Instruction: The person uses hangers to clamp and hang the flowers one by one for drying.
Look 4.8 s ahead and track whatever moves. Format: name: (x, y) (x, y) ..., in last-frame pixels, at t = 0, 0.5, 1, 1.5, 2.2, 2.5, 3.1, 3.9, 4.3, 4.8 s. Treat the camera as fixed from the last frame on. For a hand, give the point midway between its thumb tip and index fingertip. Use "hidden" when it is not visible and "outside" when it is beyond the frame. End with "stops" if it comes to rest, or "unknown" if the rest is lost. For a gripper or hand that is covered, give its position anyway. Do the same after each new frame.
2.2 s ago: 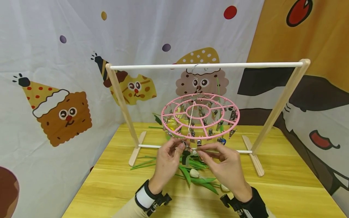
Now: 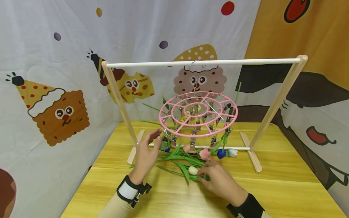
white tulip with green stem: (196, 178) (195, 177) (195, 176) (198, 169) (192, 161) (191, 161) (194, 162) (202, 158) (201, 158) (197, 153)
left hand: (162, 134) (157, 143) (174, 165) (171, 158) (174, 157) (179, 158) (184, 157) (185, 146) (187, 145) (187, 143)
right hand: (200, 180) (200, 182) (203, 179) (206, 173) (202, 169) (196, 167) (192, 164) (200, 151) (204, 145) (205, 147)

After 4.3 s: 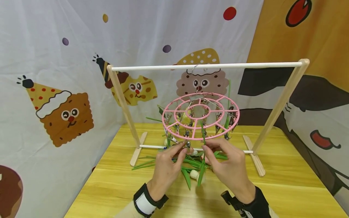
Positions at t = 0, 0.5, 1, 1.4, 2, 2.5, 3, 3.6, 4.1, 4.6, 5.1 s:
white tulip with green stem: (203, 159) (199, 155) (195, 153) (193, 151) (191, 150) (192, 149) (192, 149) (191, 149) stops
left hand: (189, 147) (189, 145) (189, 144) (187, 144) (183, 143) (182, 143) (184, 144) stops
right hand: (206, 147) (207, 149) (204, 149) (204, 148) (204, 149) (204, 150) (202, 152) (201, 153) (201, 152) (200, 153) (200, 155)

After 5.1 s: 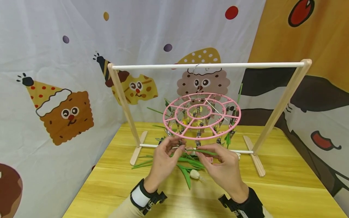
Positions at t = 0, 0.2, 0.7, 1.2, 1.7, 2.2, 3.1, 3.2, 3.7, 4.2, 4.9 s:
white tulip with green stem: (190, 150) (187, 150) (178, 148) (171, 139) (169, 136) hidden hidden hidden hidden hidden hidden
white tulip with green stem: (184, 170) (184, 170) (184, 170) (184, 170) (183, 168) (184, 170) (193, 173) (195, 172) (199, 167) (198, 165) (197, 162)
left hand: (186, 143) (184, 142) (177, 138) (173, 133) (167, 132) (165, 147) (175, 168) (174, 168) (170, 167) (177, 166) (177, 162)
right hand: (200, 154) (201, 155) (200, 161) (195, 167) (188, 170) (188, 175) (208, 178) (210, 179) (222, 173) (218, 172) (211, 167)

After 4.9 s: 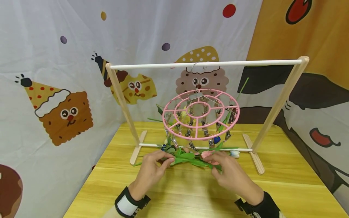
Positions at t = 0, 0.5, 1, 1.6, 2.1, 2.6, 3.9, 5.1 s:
white tulip with green stem: (195, 160) (202, 155) (204, 154) (205, 153) (199, 154) (198, 157) (197, 153) (194, 151)
left hand: (176, 161) (181, 164) (180, 145) (181, 140) (171, 132) (163, 145) (189, 143) (181, 145)
right hand: (210, 165) (198, 168) (200, 166) (205, 164) (212, 162) (213, 160) (202, 155) (199, 153)

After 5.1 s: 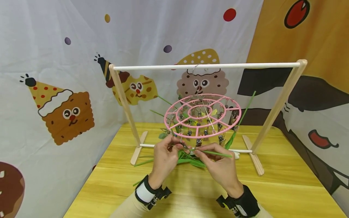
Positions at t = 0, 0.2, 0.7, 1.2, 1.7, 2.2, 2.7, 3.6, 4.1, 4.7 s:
white tulip with green stem: (195, 151) (195, 151) (194, 149) (189, 148) (173, 138) (169, 133) (168, 128) stops
left hand: (182, 146) (183, 145) (186, 141) (184, 141) (176, 134) (170, 129) (164, 130) (166, 172) (164, 166) (165, 162)
right hand: (199, 153) (199, 153) (199, 151) (200, 155) (197, 167) (189, 174) (186, 170) (188, 164) (189, 163) (183, 166)

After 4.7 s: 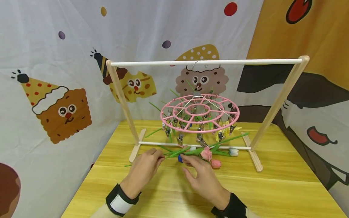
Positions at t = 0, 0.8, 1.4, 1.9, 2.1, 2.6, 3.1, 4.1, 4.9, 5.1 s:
peach tulip with green stem: (172, 155) (173, 157) (175, 155) (176, 153) (176, 154) (179, 154) (187, 155) (193, 161) (191, 163) (190, 159)
left hand: (164, 161) (168, 165) (173, 164) (166, 156) (169, 154) (166, 148) (181, 149) (190, 142) stops
right hand: (183, 164) (179, 163) (177, 166) (184, 162) (182, 161) (185, 161) (191, 157) (198, 156) (204, 155) (204, 153)

